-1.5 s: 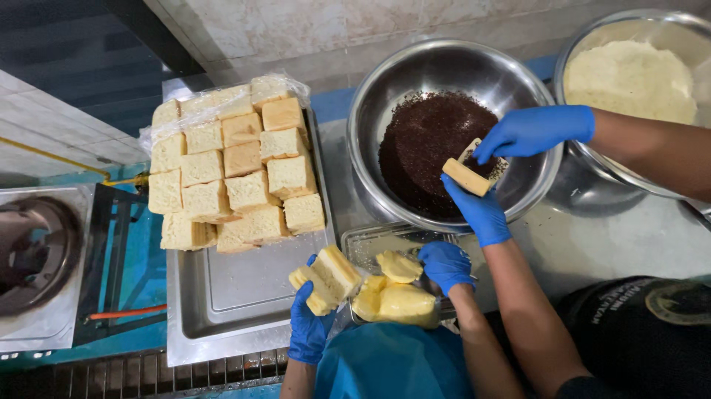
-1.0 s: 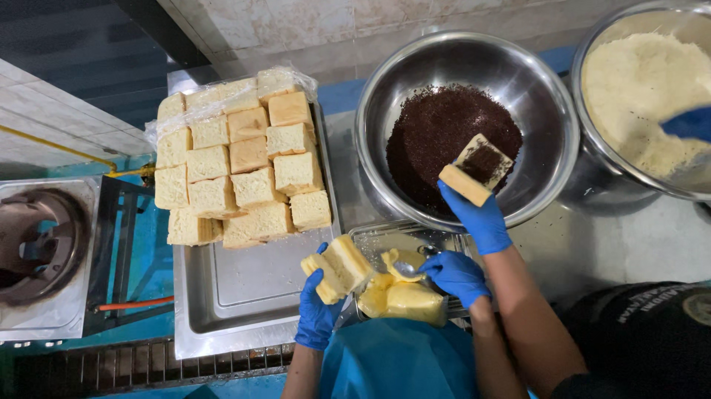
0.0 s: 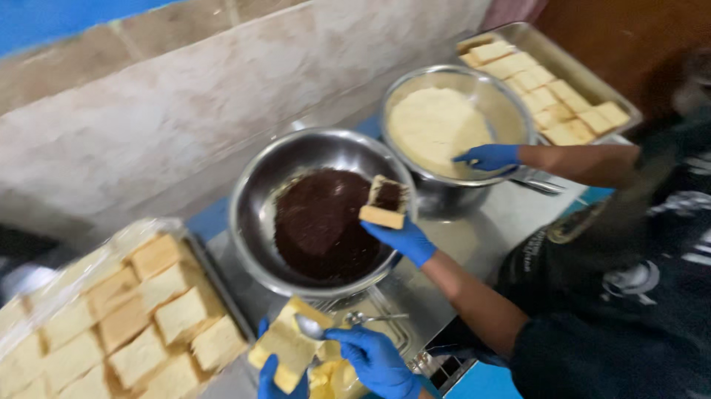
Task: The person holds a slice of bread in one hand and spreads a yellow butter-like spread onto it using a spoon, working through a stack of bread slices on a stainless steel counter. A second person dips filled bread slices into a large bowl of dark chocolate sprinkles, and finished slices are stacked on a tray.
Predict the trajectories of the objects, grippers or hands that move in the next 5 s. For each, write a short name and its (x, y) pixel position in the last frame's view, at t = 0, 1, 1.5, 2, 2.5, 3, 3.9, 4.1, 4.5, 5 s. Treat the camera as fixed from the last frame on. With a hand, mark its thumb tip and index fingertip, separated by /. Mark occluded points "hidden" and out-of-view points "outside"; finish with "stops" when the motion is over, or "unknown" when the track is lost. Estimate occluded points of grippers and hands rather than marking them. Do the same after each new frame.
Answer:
metal spoon: (310, 326) (298, 359) (293, 376) (283, 377) (309, 391) (291, 366) (322, 369) (327, 369) (286, 357) (285, 386)
split thick bread slice: (290, 342) (292, 357) (284, 360) (284, 363) (282, 367) (287, 363) (256, 392) (254, 393) (266, 386) (266, 388)
left hand: (274, 350)/(266, 331) (259, 374)/(262, 344) (250, 381)/(257, 347) (241, 386)/(256, 348) (235, 381)/(254, 349) (239, 385)/(258, 351) outside/(231, 380) outside/(226, 382) outside/(236, 374) outside/(236, 376)
right hand: (350, 348)/(330, 333) (351, 376)/(320, 366) (345, 381)/(313, 370) (343, 385)/(305, 377) (359, 390)/(317, 381) (345, 380)/(307, 374) (356, 346)/(345, 350) (353, 357)/(341, 362) (336, 365)/(302, 352) (325, 375)/(293, 368)

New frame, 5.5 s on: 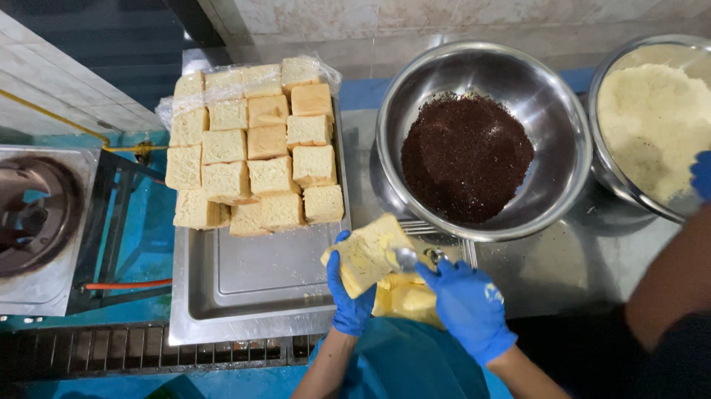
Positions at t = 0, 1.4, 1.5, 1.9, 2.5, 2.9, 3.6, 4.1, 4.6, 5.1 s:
metal spoon: (404, 258) (435, 263) (419, 270) (452, 283) (481, 296) (487, 285) (422, 271) (408, 258) (343, 242) (376, 248)
split thick bread slice: (369, 255) (414, 252) (421, 253) (431, 241) (519, 231) (521, 212) (497, 187) stops
split thick bread slice: (194, 209) (194, 209) (194, 209) (194, 209) (194, 209) (194, 209) (187, 203) (189, 220) (324, 281) (343, 285)
left hand: (335, 254)/(348, 234) (380, 244)/(399, 227) (383, 245)/(403, 227) (391, 231)/(418, 215) (495, 215)/(502, 203) (502, 203)/(493, 197) (215, 211)/(158, 192) (199, 224)/(173, 220) (318, 287)/(315, 264) (325, 294)/(326, 264)
right hand: (443, 288)/(419, 265) (473, 302)/(444, 274) (466, 304)/(438, 276) (495, 321)/(473, 297) (486, 233)/(488, 213) (538, 176)/(516, 163) (495, 188)/(473, 176) (490, 190)/(470, 177) (509, 177)/(497, 164) (511, 189)/(493, 176)

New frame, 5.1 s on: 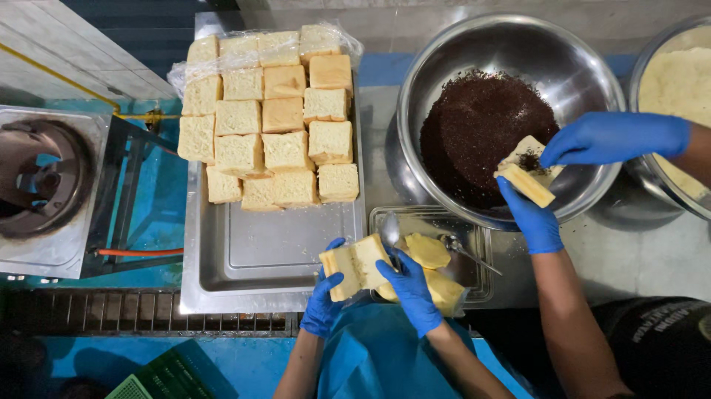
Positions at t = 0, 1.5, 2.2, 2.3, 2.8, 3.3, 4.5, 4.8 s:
metal spoon: (390, 231) (362, 277) (373, 270) (382, 274) (375, 288) hidden (397, 243) (399, 259)
split thick bread slice: (357, 267) (359, 252) (369, 256) (372, 258) (368, 250) (346, 248) (367, 251) (371, 254)
left hand: (340, 277)/(340, 245) (338, 265)/(336, 229) (340, 256)/(353, 235) (343, 256)/(355, 236) (335, 251)/(344, 229) (313, 251)/(325, 228) (339, 251)/(350, 230) (342, 250)/(355, 230)
right hand: (539, 177)/(520, 162) (518, 179)/(501, 164) (541, 175)/(523, 157) (538, 176)/(521, 159) (532, 176)/(516, 159) (543, 176)/(523, 161) (442, 267)/(430, 242) (443, 283)/(414, 261)

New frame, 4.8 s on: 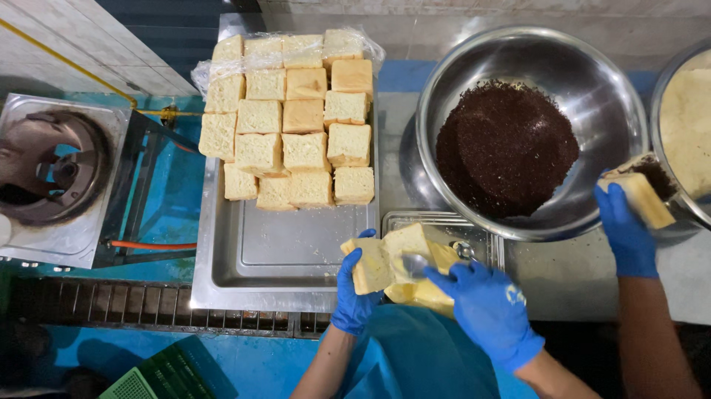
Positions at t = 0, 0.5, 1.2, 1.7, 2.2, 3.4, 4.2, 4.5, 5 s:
metal spoon: (417, 265) (463, 252) (422, 246) (436, 244) (421, 244) (430, 248) (403, 272) (400, 276) (398, 316)
split thick bread slice: (388, 258) (362, 249) (378, 248) (381, 251) (388, 256) (377, 250) (393, 252) (396, 253) (401, 251)
left hand: (359, 253)/(371, 234) (331, 246)/(345, 229) (351, 251)/(359, 230) (351, 253)/(359, 231) (367, 258)/(369, 237) (354, 253)/(358, 231) (364, 256)/(373, 233) (366, 255)/(378, 232) (370, 248)/(387, 230)
right hand: (460, 292)/(431, 267) (482, 270)/(467, 256) (463, 277)/(437, 254) (472, 278)/(447, 253) (454, 283)/(431, 255) (469, 279)/(443, 257) (453, 296)/(424, 270) (447, 300)/(420, 279) (451, 337)/(426, 324)

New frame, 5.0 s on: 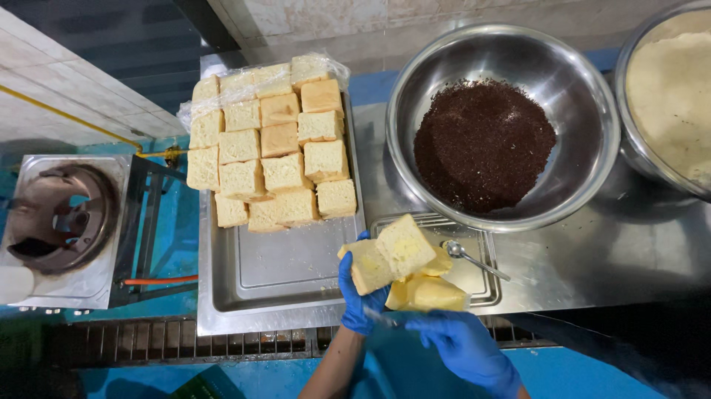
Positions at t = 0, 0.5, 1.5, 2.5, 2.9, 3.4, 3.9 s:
metal spoon: (380, 317) (470, 302) hidden (438, 269) (421, 249) (432, 244) (391, 233)
split thick bread slice: (387, 255) (445, 241) (527, 229) (529, 168) stops
split thick bread slice: (297, 207) (297, 207) (297, 207) (297, 207) (300, 197) (301, 237) (362, 268)
left hand: (348, 255)/(366, 236) (397, 229)/(427, 209) (488, 211)/(514, 199) (387, 205)/(380, 190) (326, 205)/(274, 195) (305, 247)/(285, 227) (355, 272)/(334, 237)
right hand: (434, 332)/(406, 322) (490, 327)/(481, 319) (516, 235)/(488, 225) (552, 165)/(539, 155) (483, 188)/(488, 169) (530, 170)/(511, 156) (548, 169)/(529, 152)

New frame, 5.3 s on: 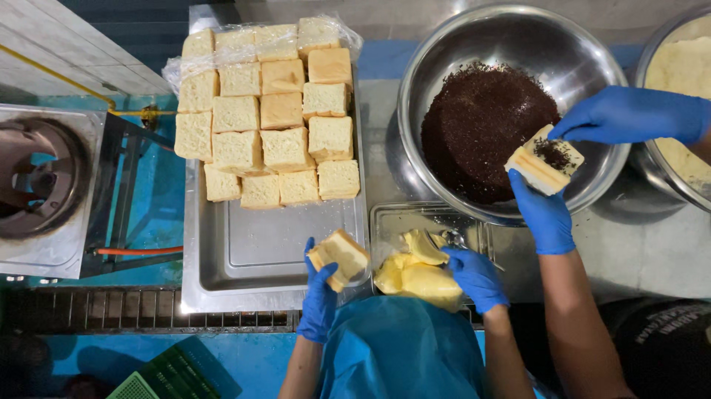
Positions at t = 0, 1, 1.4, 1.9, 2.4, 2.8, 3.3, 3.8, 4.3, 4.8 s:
metal spoon: hidden (409, 247) (362, 253) (366, 269) (366, 263) (364, 269) (381, 264) (441, 244) (421, 255) (394, 254)
split thick bread slice: (339, 259) (340, 257) (359, 246) (354, 252) (361, 255) (361, 255) (361, 258) (361, 267) (360, 264) (373, 258)
left hand: (334, 267)/(314, 238) (326, 261)/(316, 234) (336, 253)/(342, 230) (324, 249)/(338, 230) (334, 254)/(343, 236) (333, 254)/(347, 237) (339, 255)/(344, 240) (328, 260)/(342, 236) (332, 259)/(346, 241) (349, 254)/(354, 235)
right hand: (451, 263)/(441, 250) (441, 262)/(428, 254) (406, 283)/(381, 264) (414, 284)/(383, 273) (405, 284)/(382, 270) (397, 289)/(384, 279) (421, 293)/(400, 266) (470, 272)/(453, 252) (450, 266)/(436, 259) (443, 285)/(416, 262)

